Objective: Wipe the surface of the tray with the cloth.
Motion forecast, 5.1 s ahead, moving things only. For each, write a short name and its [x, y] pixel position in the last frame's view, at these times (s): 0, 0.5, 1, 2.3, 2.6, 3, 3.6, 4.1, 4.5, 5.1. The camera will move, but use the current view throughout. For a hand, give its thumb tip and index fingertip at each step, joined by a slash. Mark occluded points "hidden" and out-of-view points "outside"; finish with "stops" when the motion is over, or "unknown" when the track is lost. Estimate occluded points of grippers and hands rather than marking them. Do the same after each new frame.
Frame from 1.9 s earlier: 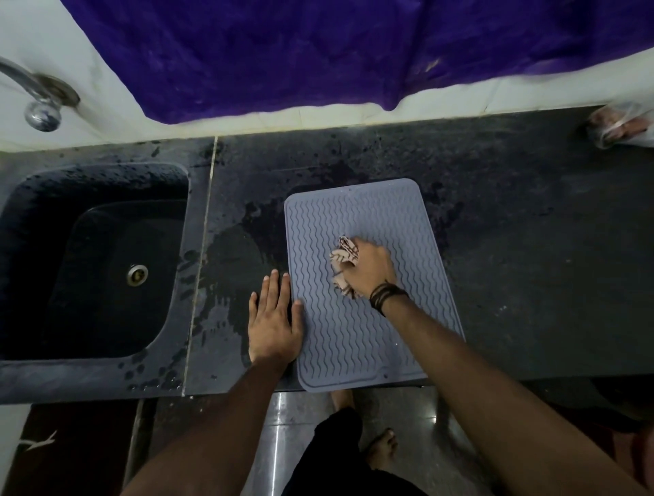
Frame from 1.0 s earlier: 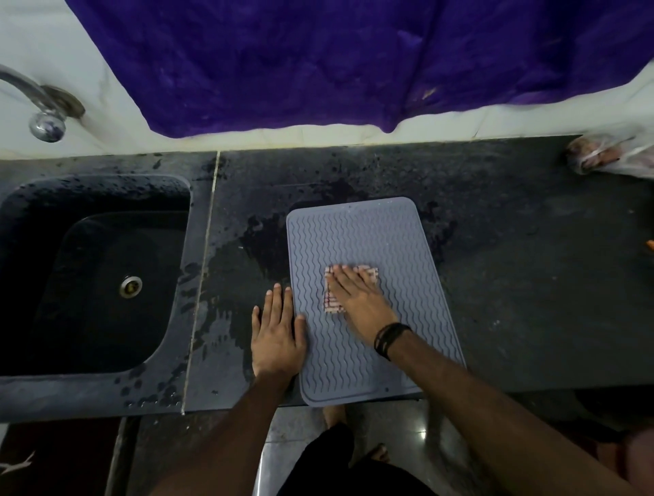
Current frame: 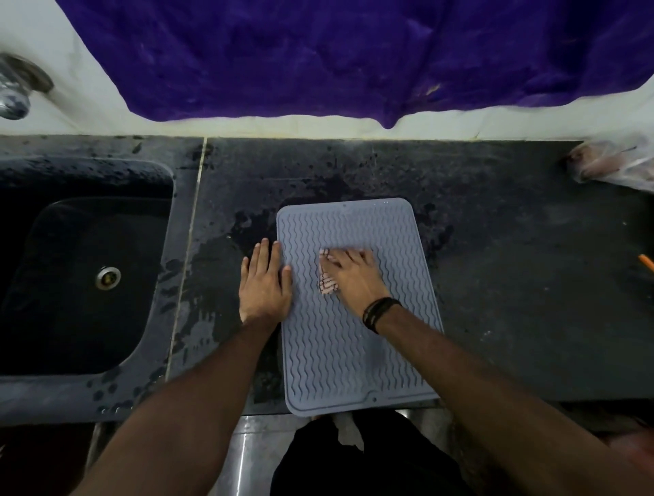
red and white checked cloth: [330, 274] [316, 272] [324, 346] [336, 305] [327, 267] [333, 293] [324, 274] [316, 232] [327, 265] [321, 256]
left hand: [285, 267]/[273, 243] [285, 267]/[272, 243] [286, 267]/[273, 244] [288, 242]/[275, 219] stops
right hand: [340, 281]/[325, 252] [327, 280]/[317, 252] [329, 354]/[321, 321] [340, 311]/[332, 289] [337, 275]/[325, 248] [339, 301]/[330, 274] [332, 281]/[319, 252] [324, 240]/[312, 211] [334, 268]/[320, 244] [330, 264]/[320, 236]

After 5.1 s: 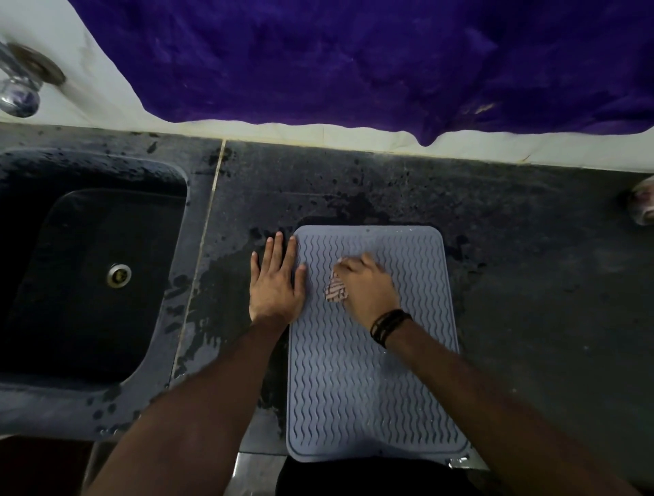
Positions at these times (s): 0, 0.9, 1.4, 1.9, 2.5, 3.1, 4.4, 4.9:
red and white checked cloth: [337, 287] [343, 272] [339, 272] [354, 255] [343, 301] [346, 289] [345, 298] [347, 351]
right hand: [346, 297]/[338, 265] [349, 276]/[341, 250] [352, 272]/[346, 246] [362, 259]/[352, 244] [349, 309]/[344, 277] [358, 292]/[349, 262] [354, 302]/[346, 273] [356, 353]/[349, 325]

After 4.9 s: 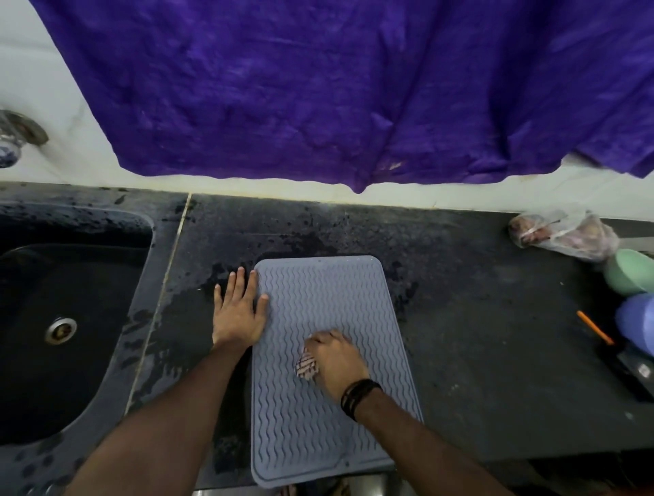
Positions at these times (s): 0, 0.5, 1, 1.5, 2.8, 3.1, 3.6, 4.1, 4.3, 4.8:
red and white checked cloth: [308, 365] [307, 362] [300, 374] [291, 401] [323, 467] [309, 457] [347, 443] [347, 482] [340, 446] [336, 441]
left hand: [264, 295]/[249, 271] [267, 352]/[253, 323] [266, 352]/[253, 323] [261, 393]/[245, 358] [268, 389]/[247, 356] stops
right hand: [316, 365]/[308, 341] [317, 368]/[306, 338] [311, 378]/[304, 347] [301, 406]/[294, 376] [331, 463]/[321, 434] [324, 452]/[314, 421] [355, 450]/[339, 413] [357, 474]/[339, 444] [345, 448]/[335, 423] [342, 442]/[336, 418]

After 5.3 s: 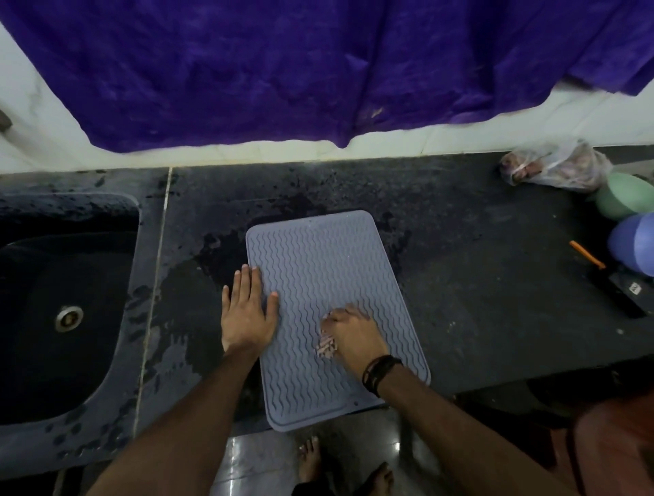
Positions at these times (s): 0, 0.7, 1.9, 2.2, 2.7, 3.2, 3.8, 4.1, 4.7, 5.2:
red and white checked cloth: [327, 346] [316, 311] [302, 264] [312, 292] [305, 280] [306, 279] [308, 267] [296, 239] [288, 240] [304, 254]
left hand: [273, 293]/[252, 269] [273, 290]/[251, 263] [273, 288]/[252, 263] [273, 289]/[252, 264] [273, 289]/[252, 264] [270, 262]/[249, 238] [269, 259]/[249, 235] stops
right hand: [335, 340]/[326, 322] [323, 308]/[314, 291] [312, 260]/[304, 248] [318, 296]/[308, 274] [313, 284]/[305, 267] [312, 279]/[308, 267] [312, 264]/[308, 253] [306, 236]/[297, 223] [297, 240]/[288, 224] [307, 249]/[304, 242]

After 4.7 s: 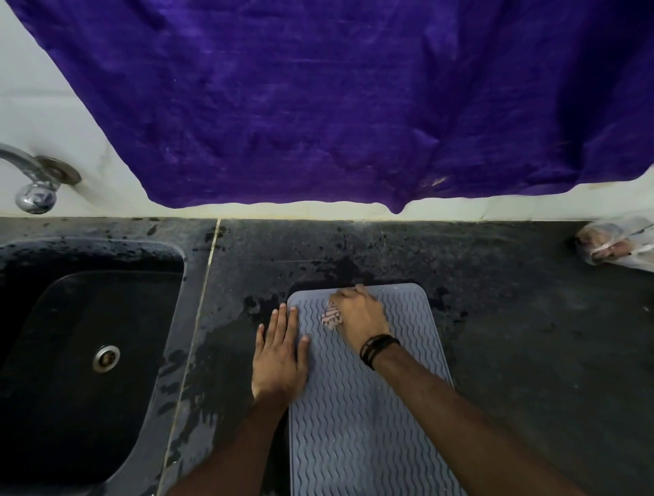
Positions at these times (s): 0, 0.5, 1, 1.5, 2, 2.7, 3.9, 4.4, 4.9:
red and white checked cloth: [331, 316] [348, 336] [356, 341] [349, 330] [356, 365] [357, 379] [355, 395] [354, 388] [361, 414]
left hand: [303, 336]/[290, 306] [305, 336]/[290, 306] [306, 336]/[291, 307] [305, 335]/[291, 306] [306, 336]/[290, 307] [305, 337]/[290, 307] [305, 337]/[289, 308] [304, 396]/[284, 362] [304, 402]/[282, 367]
right hand: [341, 318]/[333, 298] [351, 331]/[348, 320] [365, 342]/[361, 323] [361, 324]/[353, 312] [363, 363]/[361, 349] [370, 375]/[364, 362] [365, 392]/[360, 371] [365, 391]/[362, 371] [371, 417]/[367, 400]

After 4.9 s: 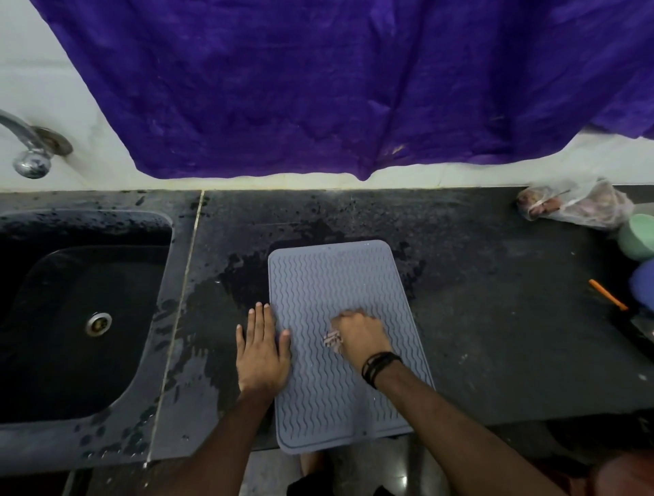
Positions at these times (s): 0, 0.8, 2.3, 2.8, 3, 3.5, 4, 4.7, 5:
red and white checked cloth: [333, 340] [337, 354] [347, 403] [366, 442] [366, 408] [370, 435] [363, 438] [368, 439] [375, 416]
left hand: [285, 332]/[264, 308] [286, 345]/[265, 319] stops
right hand: [342, 341]/[339, 328] [347, 351]/[339, 342] [356, 402]/[347, 379] [372, 431]/[362, 413] [373, 406]/[364, 382] [374, 425]/[367, 407] [369, 428]/[361, 408] [374, 432]/[367, 410] [376, 427]/[371, 401]

